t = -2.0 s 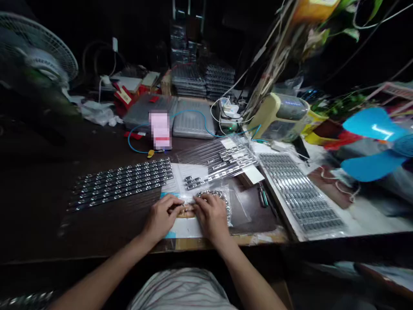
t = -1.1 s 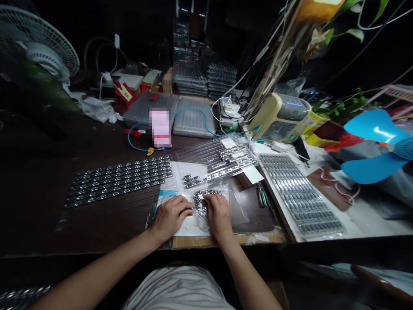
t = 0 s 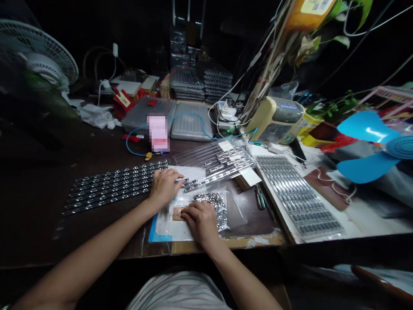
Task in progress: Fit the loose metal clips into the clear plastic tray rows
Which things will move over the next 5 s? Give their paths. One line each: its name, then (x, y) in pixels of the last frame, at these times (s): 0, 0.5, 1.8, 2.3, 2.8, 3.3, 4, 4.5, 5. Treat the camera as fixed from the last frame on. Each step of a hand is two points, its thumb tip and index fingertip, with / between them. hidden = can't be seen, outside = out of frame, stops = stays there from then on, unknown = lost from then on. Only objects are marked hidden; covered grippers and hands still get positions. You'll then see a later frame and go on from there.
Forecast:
small black and silver metal part: (183, 180) (172, 197) (179, 212) (177, 208) (188, 210) (175, 202) (157, 192) hidden hidden
small black and silver metal part: hidden hidden hidden hidden hidden hidden (188, 185) (184, 183) (170, 198)
left hand: (183, 180)/(183, 179) (170, 194)/(176, 192) (183, 213)/(184, 212) (178, 206)/(180, 206) (188, 209)/(190, 209) (190, 213)/(192, 212) (158, 191)/(160, 190) (186, 184)/(185, 184) (169, 198)/(177, 195)
right hand: (182, 212)/(182, 212) (180, 212)/(180, 213) (208, 203)/(201, 200) (179, 212)/(179, 212) (200, 205)/(199, 204) (206, 203)/(201, 202) (192, 208)/(190, 209) (181, 213)/(179, 211) (199, 211)/(200, 201)

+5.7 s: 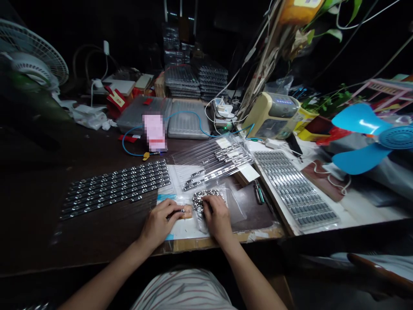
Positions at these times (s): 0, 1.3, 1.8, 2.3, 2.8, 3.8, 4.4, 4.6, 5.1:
small black and silver metal part: (180, 211) (177, 205) (172, 202) (167, 199) (162, 196) hidden hidden hidden hidden
small black and silver metal part: hidden hidden hidden hidden hidden (126, 197) (123, 192) (128, 193) (141, 199)
left hand: (181, 211)/(185, 209) (179, 205)/(181, 204) (190, 211)/(193, 209) (190, 210)/(193, 210) (167, 195)/(170, 192) (127, 192)/(126, 192) (124, 187)/(130, 182) (130, 190)/(136, 184) (145, 194)/(147, 191)
right hand: (206, 202)/(201, 200) (198, 205)/(195, 197) (203, 201)/(200, 202) (203, 201)/(200, 203) (204, 203)/(197, 200) (190, 207)/(187, 204) (199, 205)/(197, 202) (198, 205)/(196, 203) (201, 206)/(198, 204)

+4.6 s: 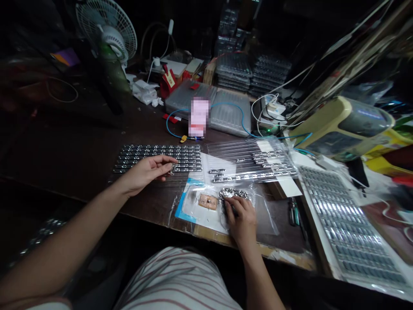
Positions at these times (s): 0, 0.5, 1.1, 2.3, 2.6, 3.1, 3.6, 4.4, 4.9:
green-handled screwdriver: (296, 213) (296, 213) (298, 214) (235, 239) (234, 236) (231, 243) (226, 230) (231, 244) (226, 243)
small black and silver metal part: (172, 169) (180, 178) (174, 173) (214, 203) (213, 201) (213, 204) (212, 202) (208, 201) (208, 208)
left hand: (175, 166)/(178, 162) (186, 175)/(184, 171) (179, 172)/(176, 168) (219, 205)/(219, 199) (219, 204)/(219, 199) (218, 204)/(219, 200) (216, 203)/(217, 199) (212, 203)/(214, 198) (211, 207)/(213, 203)
right hand: (227, 202)/(225, 198) (231, 204)/(227, 201) (301, 216)/(304, 207) (236, 244)/(227, 228) (237, 242)/(224, 230) (229, 243)/(226, 240) (228, 234)/(222, 233) (228, 245)/(226, 234) (231, 237)/(220, 240)

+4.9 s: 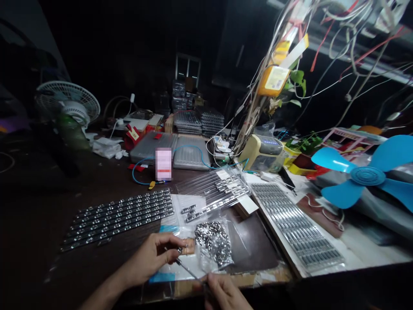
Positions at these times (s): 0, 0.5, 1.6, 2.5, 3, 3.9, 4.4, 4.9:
green-handled screwdriver: (205, 286) (201, 271) (196, 285) (198, 283) (261, 245) (264, 246) stops
small black and silver metal part: (180, 251) (167, 243) (163, 255) (164, 253) (128, 232) (123, 231) hidden hidden
small black and silver metal part: hidden hidden hidden hidden (184, 210) (184, 210) (184, 210) (165, 245)
left hand: (183, 248)/(185, 244) (170, 244)/(173, 239) (169, 250)/(169, 247) (165, 252)/(168, 247) (130, 233)/(132, 229) (122, 233)/(123, 229) (180, 210)/(180, 210) (163, 245)/(168, 243)
right hand: (207, 275)/(200, 287) (197, 280)/(196, 276) (198, 283)/(195, 288) (197, 291)/(194, 278) (264, 253)/(267, 244) (202, 237)/(202, 238) (209, 235)/(205, 231) (204, 236)/(203, 237)

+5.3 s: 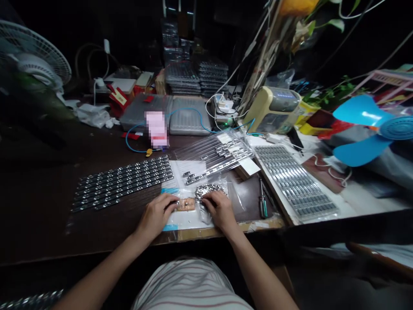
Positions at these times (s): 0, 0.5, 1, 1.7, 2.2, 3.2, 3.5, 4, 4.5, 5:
small black and silver metal part: (177, 203) (186, 203) (181, 199) (179, 198) (194, 202) (158, 187) (148, 186) hidden hidden hidden
small black and silver metal part: hidden hidden hidden hidden hidden (187, 174) (187, 174) (186, 173) (170, 197) (176, 202)
left hand: (176, 202)/(180, 201) (184, 203)/(188, 201) (181, 199)/(184, 198) (179, 196)/(182, 195) (192, 203)/(195, 201) (160, 187)/(160, 185) (151, 185)/(153, 183) (185, 172)/(184, 173) (175, 198)/(177, 195) (177, 203)/(181, 201)
right hand: (204, 198)/(203, 199) (203, 198)/(202, 199) (195, 200)/(195, 200) (196, 198)/(193, 196) (204, 198)/(201, 198) (187, 204)/(189, 204) (183, 204)/(183, 203) (226, 215)/(226, 196) (227, 185)/(222, 185) (191, 211)/(192, 205)

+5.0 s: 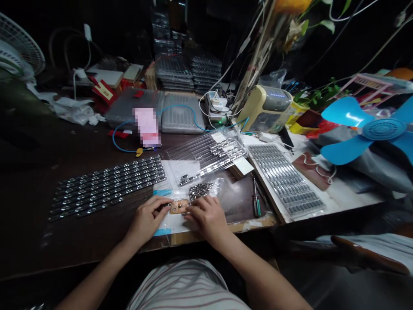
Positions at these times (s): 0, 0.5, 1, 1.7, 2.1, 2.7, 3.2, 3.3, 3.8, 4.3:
small black and silver metal part: (168, 205) (171, 204) (173, 200) (179, 206) (173, 202) (180, 200) (164, 194) (161, 193) (147, 188) hidden
left hand: (169, 206)/(174, 203) (172, 204)/(175, 202) (174, 201)/(177, 200) (179, 206)/(182, 205) (173, 200)/(176, 199) (181, 199)/(185, 198) (187, 205)/(190, 203) (187, 205)/(190, 204) (146, 188)/(146, 187) (187, 174)/(186, 175)
right hand: (184, 214)/(186, 207) (195, 202)/(191, 202) (195, 199)/(193, 200) (190, 201)/(189, 201) (177, 206)/(176, 203) (191, 200)/(191, 200) (196, 198)/(192, 199) (196, 199)/(192, 199) (177, 205)/(179, 206) (192, 204)/(189, 195)

